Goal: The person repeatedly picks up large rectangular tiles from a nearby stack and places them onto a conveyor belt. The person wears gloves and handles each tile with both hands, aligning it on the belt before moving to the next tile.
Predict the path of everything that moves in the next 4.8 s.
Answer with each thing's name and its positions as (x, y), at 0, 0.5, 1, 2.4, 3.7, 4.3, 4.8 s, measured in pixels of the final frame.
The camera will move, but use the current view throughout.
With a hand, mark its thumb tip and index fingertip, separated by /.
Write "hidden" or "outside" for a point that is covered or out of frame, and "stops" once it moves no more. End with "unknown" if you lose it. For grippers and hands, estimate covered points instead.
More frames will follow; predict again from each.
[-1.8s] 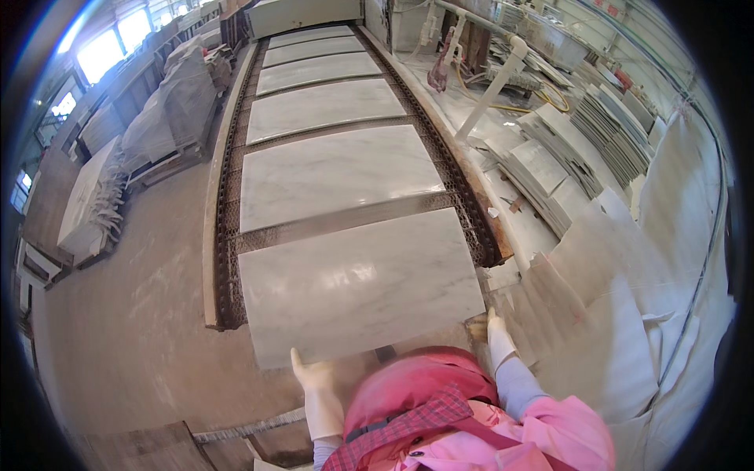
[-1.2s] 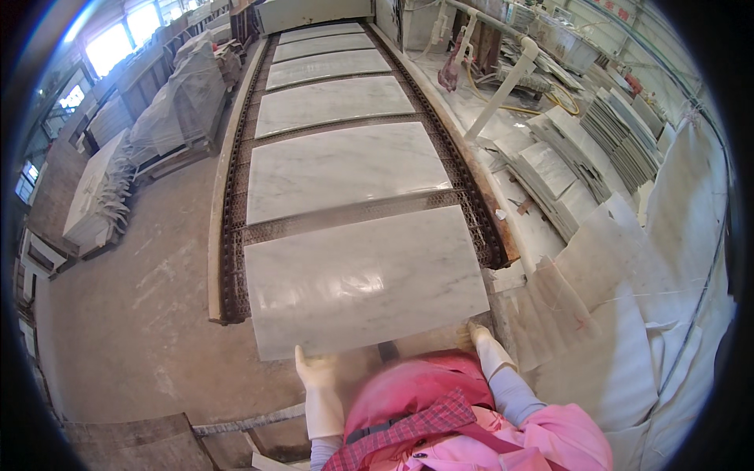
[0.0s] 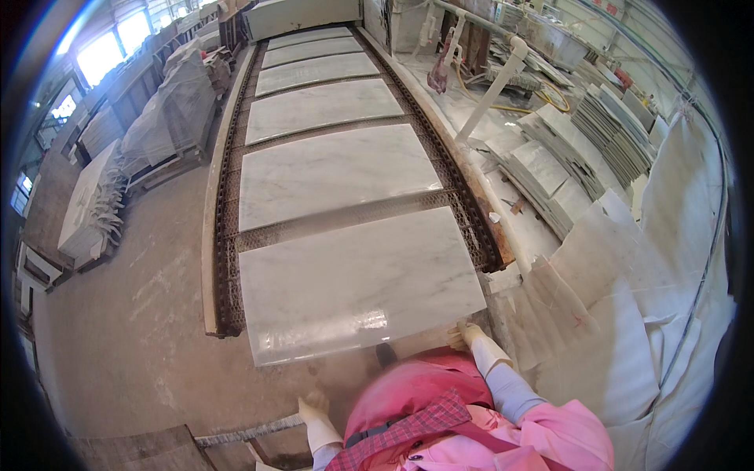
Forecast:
left hand: (296, 397)/(311, 395) (310, 395)/(320, 393) (335, 407)/(341, 407) outside outside outside outside
right hand: (460, 322)/(451, 332) (455, 319)/(449, 327) (441, 315)/(439, 329) (383, 369)/(391, 373) outside outside outside

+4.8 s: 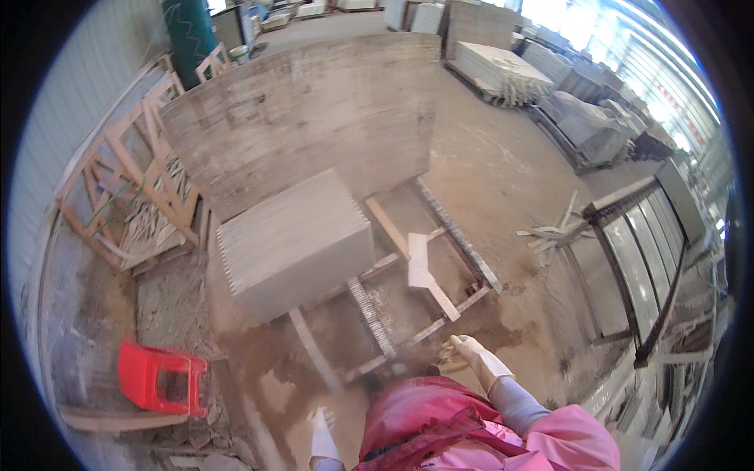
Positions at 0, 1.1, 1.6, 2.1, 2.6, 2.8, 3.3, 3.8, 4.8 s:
left hand: (316, 407)/(323, 408) (320, 381)/(329, 385) (327, 383)/(330, 382) (319, 386)/(327, 389) (322, 386)/(327, 388) (322, 388)/(327, 390) (327, 393)/(332, 393) (328, 398)/(333, 399) (330, 411)/(336, 413)
right hand: (452, 337)/(446, 346) (471, 356)/(460, 361) (473, 348)/(463, 354) (474, 350)/(465, 356) (476, 349)/(471, 353) (486, 357)/(480, 360) (481, 354)/(472, 358) (472, 353)/(463, 358) (483, 363)/(473, 370)

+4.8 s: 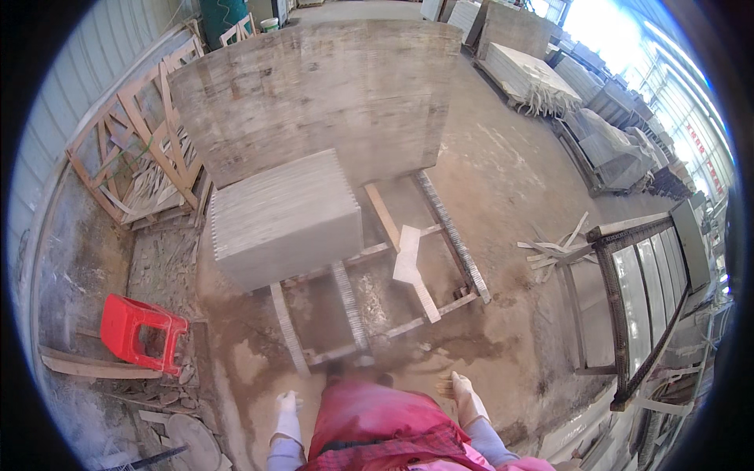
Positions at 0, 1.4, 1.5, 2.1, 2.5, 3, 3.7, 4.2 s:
white marble tile: (292, 251) (300, 263) (300, 263) (299, 265) (298, 266) (295, 265) (296, 263) (302, 278)
left hand: (290, 390)/(296, 392) (219, 261)/(211, 274) (218, 258)/(213, 273) (214, 260)/(212, 270) (216, 261)/(217, 267) (219, 261)/(219, 270) (221, 266)/(222, 271) (223, 283)/(230, 290)
right hand: (453, 372)/(441, 377) (365, 222)/(377, 224) (361, 214)/(373, 221) (358, 213)/(369, 224) (361, 214)/(370, 224) (357, 211)/(367, 225) (353, 211)/(371, 220) (364, 216)/(373, 221)

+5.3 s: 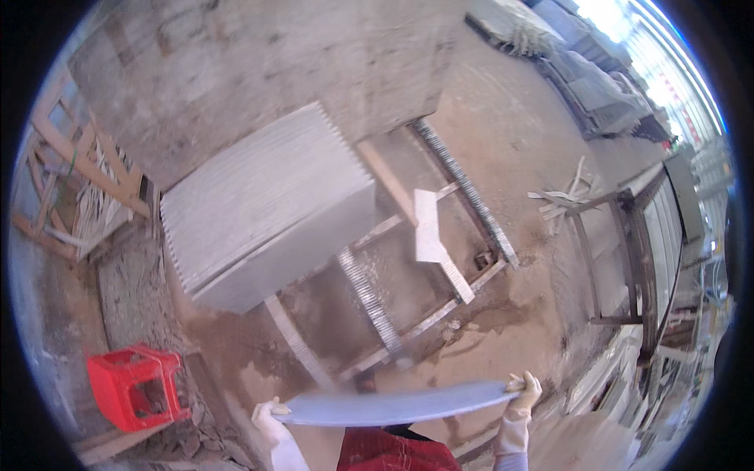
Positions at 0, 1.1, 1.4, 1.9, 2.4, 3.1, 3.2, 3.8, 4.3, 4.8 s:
white marble tile: (398, 406) (575, 437) (594, 388) (636, 338) (646, 305) (648, 283) (646, 282) (642, 281) (632, 281) (625, 287)
left hand: (269, 405)/(276, 407) (517, 346)/(512, 360) (544, 288)/(542, 293) (604, 234)/(602, 235) (625, 219)/(624, 221) (634, 206)/(631, 210) (634, 205)/(629, 209) (638, 201)/(634, 203) (612, 217)/(595, 223) (606, 215)/(588, 222)
right hand: (529, 373)/(524, 381) (605, 457)/(598, 460) (620, 427)/(615, 429) (647, 396)/(643, 395) (653, 359)/(650, 359) (656, 347)/(653, 346) (656, 344)/(652, 343) (651, 330)/(647, 333) (651, 328)/(646, 333) (629, 360)/(619, 371)

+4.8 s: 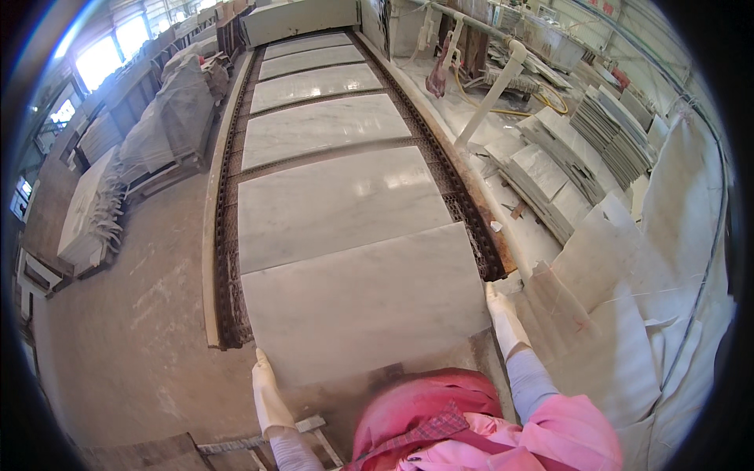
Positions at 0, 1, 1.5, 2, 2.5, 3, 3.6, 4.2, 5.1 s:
left hand: (256, 349)/(269, 360) (260, 356)/(270, 370) (258, 356)/(267, 370) (257, 356)/(267, 368) (256, 352)/(265, 368) (252, 349)/(262, 365) (256, 352)/(266, 360) (254, 324)/(266, 334) (253, 325)/(264, 334)
right hand: (488, 287)/(495, 297) (483, 291)/(484, 299) (483, 301)/(483, 310) (482, 296)/(484, 307) (484, 291)/(485, 303) (481, 291)/(482, 305) (474, 291)/(476, 303) (475, 288)/(473, 300) unknown

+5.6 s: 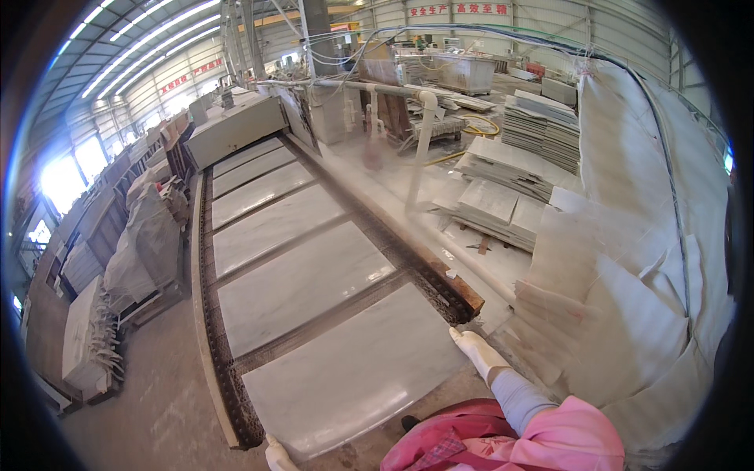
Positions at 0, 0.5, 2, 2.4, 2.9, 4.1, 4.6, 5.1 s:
white marble tile: (356, 371) (355, 369) (338, 373) (340, 373) (336, 369) (336, 369) (336, 369) (334, 355)
left hand: (267, 432)/(281, 439) (271, 454)/(288, 456) (275, 450)/(287, 440) (277, 451)/(286, 441) (277, 460)/(288, 446) outside outside outside
right hand: (452, 329)/(461, 338) (479, 346)/(469, 355) (460, 367)/(456, 379) (469, 371)/(466, 382) (461, 372)/(457, 384) (450, 367)/(443, 377) (455, 337)/(446, 339) (440, 322)/(438, 328)

